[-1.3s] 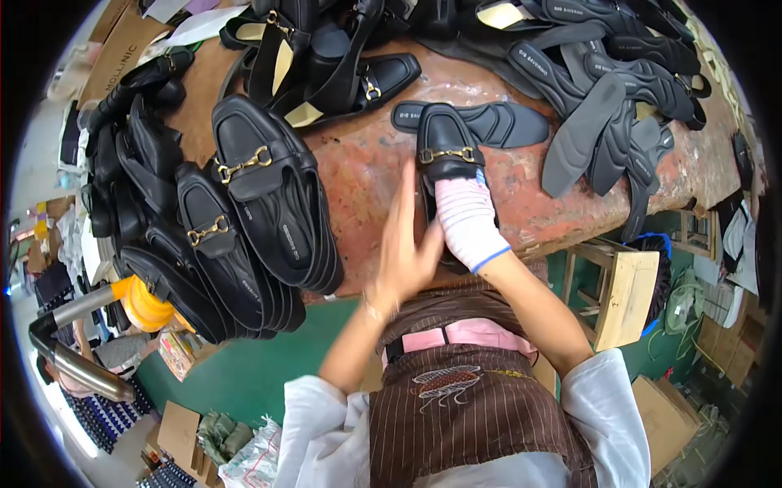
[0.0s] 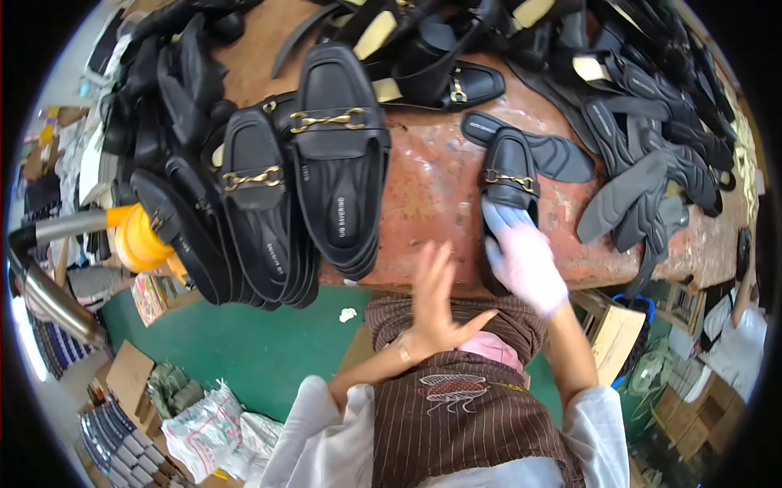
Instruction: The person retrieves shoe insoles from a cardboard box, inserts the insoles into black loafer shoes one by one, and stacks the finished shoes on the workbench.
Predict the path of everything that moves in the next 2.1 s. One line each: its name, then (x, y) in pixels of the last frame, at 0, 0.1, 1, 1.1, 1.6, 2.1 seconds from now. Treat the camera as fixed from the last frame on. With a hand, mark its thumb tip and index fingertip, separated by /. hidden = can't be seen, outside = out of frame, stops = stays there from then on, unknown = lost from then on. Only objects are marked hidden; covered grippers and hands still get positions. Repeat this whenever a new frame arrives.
black loafer with gold buckle: (508, 205) (506, 210) (481, 177) (490, 196) (506, 203) (539, 213)
stack of nested black loafers: (340, 156) (340, 156) (401, 183) (420, 189) (426, 197) (430, 204)
left hand: (486, 306)/(434, 253) (419, 319)/(345, 293) (318, 230)/(331, 200) (323, 231)/(340, 198) (319, 251)/(352, 208) (414, 317)/(332, 230)
right hand: (498, 234)/(493, 206) (517, 248)/(522, 217) (426, 232)/(421, 204) (436, 240)/(429, 218) (438, 258)/(431, 224) (447, 262)/(443, 229)

